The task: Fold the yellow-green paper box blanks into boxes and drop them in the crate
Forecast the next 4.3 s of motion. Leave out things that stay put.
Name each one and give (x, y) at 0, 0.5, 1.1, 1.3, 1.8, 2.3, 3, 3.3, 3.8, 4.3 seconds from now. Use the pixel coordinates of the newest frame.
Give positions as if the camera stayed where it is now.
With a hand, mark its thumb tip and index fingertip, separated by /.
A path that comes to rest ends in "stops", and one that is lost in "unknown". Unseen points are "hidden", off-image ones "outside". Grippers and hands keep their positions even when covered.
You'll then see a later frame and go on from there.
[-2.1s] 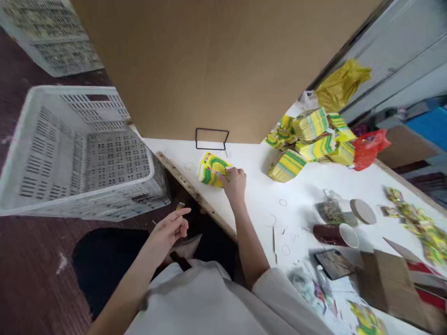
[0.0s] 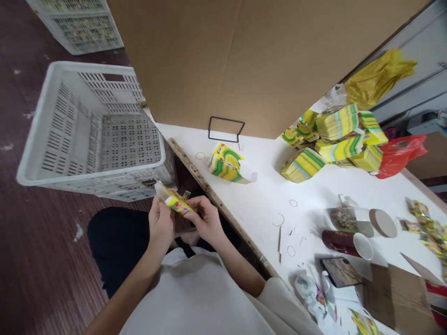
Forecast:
yellow-green paper box: (176, 202) (185, 213) (193, 216) (192, 215) (186, 211) (186, 205) (109, 163) stops
yellow-green paper box: hidden hidden hidden hidden hidden hidden (230, 159) (165, 198) (184, 196) (198, 205)
left hand: (168, 194)/(176, 194) (190, 227)/(184, 194) (196, 224)/(199, 200) (196, 225)/(199, 201) (189, 220)/(186, 201) (184, 209)/(180, 191) (196, 206)/(185, 182) (166, 193)/(178, 186) (165, 192)/(175, 185) (199, 219)/(197, 193)
right hand: (181, 214)/(185, 208) (197, 213)/(186, 212) (204, 200)/(179, 198) (196, 208)/(188, 189) (191, 220)/(188, 194) (190, 213)/(193, 188) (232, 172)/(239, 171) (177, 222)/(186, 212) (200, 201)/(198, 200) (202, 201)/(210, 177)

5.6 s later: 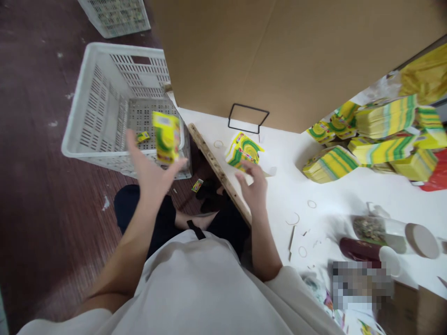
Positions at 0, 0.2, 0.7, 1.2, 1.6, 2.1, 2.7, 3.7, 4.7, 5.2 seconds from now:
yellow-green paper box: (166, 138) (133, 120) (141, 116) stops
yellow-green paper box: (247, 150) (248, 151) (216, 162) (201, 179) (205, 187) (214, 198) (213, 188) (213, 187) (147, 136) (151, 143)
yellow-green paper box: hidden hidden hidden hidden hidden hidden hidden (248, 150) (249, 147) (187, 181)
left hand: (187, 164)/(151, 136) (187, 163)/(146, 133) (204, 184)/(204, 163) (198, 177)/(195, 173) (199, 196)/(193, 155) (217, 206)/(221, 184) (207, 199)/(207, 181) (209, 196)/(211, 179) (194, 175)/(179, 154) (183, 173)/(200, 171)
right hand: (235, 173)/(241, 161) (252, 160)/(259, 157) (224, 178)/(233, 172) (209, 188)/(209, 185) (222, 190)/(213, 192) (217, 185)/(221, 170) (219, 189)/(218, 168) (217, 195)/(224, 168) (251, 159)/(259, 159) (196, 202)/(206, 191)

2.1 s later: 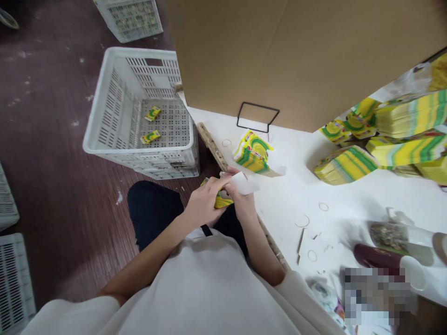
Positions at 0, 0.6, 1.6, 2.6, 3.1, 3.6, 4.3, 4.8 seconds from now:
yellow-green paper box: (221, 195) (220, 184) (221, 183) (158, 132) (161, 139) stops
yellow-green paper box: hidden hidden (257, 147) (258, 144) (195, 176) (210, 176) (223, 187) (221, 196)
left hand: (223, 203)/(228, 181) (214, 196)/(214, 178) (216, 192)/(218, 176) (202, 172)/(188, 150) (191, 169)/(207, 167) (210, 174)/(207, 171) (220, 200)/(217, 185) (219, 206)/(226, 178)
right hand: (225, 182)/(229, 167) (226, 186)/(226, 165) (224, 192)/(231, 165) (260, 157)/(267, 157) (203, 197)/(213, 188) (225, 184)/(222, 180) (239, 177)/(245, 161) (226, 180)/(214, 169)

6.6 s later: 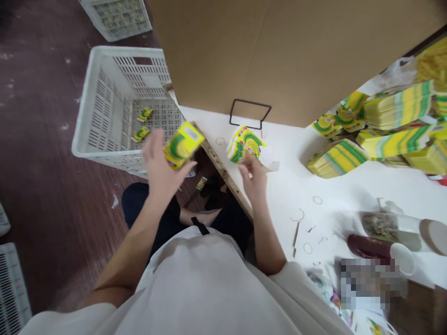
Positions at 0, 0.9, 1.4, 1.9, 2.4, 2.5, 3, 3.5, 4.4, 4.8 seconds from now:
yellow-green paper box: (184, 144) (160, 144) stops
yellow-green paper box: (249, 143) (190, 176) (208, 176) (217, 184) (217, 191) (218, 192) (216, 180) (213, 181) (144, 126) (153, 121)
left hand: (194, 165)/(167, 137) (181, 166)/(196, 168) (195, 171)/(197, 166) (213, 198)/(213, 175) (213, 200)/(220, 178) (213, 201)/(219, 182) (211, 191)/(208, 171) (210, 191)/(210, 174) (180, 164)/(161, 144) (202, 184)/(199, 171)
right hand: (241, 164)/(242, 155) (198, 200)/(205, 191) (222, 182)/(217, 180) (226, 176)/(238, 157) (223, 179)/(212, 167) (222, 180)/(211, 167) (221, 183)/(218, 164) (217, 190)/(216, 171) (257, 156)/(258, 153) (253, 156)/(259, 154)

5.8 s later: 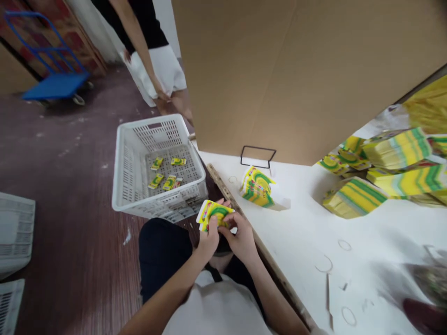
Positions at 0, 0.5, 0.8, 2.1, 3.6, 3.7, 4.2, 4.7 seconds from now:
yellow-green paper box: (215, 215) (216, 213) (213, 215) (215, 216) (214, 237) (214, 232) (207, 247) (199, 262)
left hand: (218, 211)/(225, 203) (218, 211)/(225, 199) (218, 213)/(224, 207) (209, 210)/(214, 205) (220, 233)/(221, 220) (218, 229)/(219, 219) unknown
right hand: (222, 226)/(224, 224) (225, 223)/(225, 223) (221, 225)/(224, 224) (218, 226)/(218, 219) (219, 236)/(213, 220) unknown

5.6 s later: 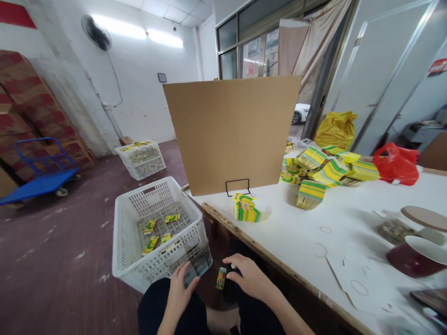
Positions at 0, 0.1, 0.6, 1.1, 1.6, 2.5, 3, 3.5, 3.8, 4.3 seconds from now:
yellow-green paper box: (246, 202) (246, 202) (246, 202) (248, 199) (206, 244) (217, 248) (220, 262) (229, 270) (219, 272) (225, 264)
left hand: (195, 273)/(189, 263) (195, 283)/(191, 273) (208, 296)/(208, 287) (216, 293)/(215, 289) (196, 249)/(205, 234) (208, 244)/(204, 248) (229, 272)/(217, 257) (236, 277)/(224, 257) (231, 281)/(219, 259) (228, 274)/(223, 258)
right hand: (230, 275)/(222, 264) (229, 278)/(220, 268) (259, 214)/(256, 212) (255, 208)/(255, 204) (224, 249)/(226, 241) (230, 251)/(229, 252) (224, 257)/(230, 232) (230, 254)/(219, 248) (225, 272)/(215, 252) (231, 267)/(225, 265)

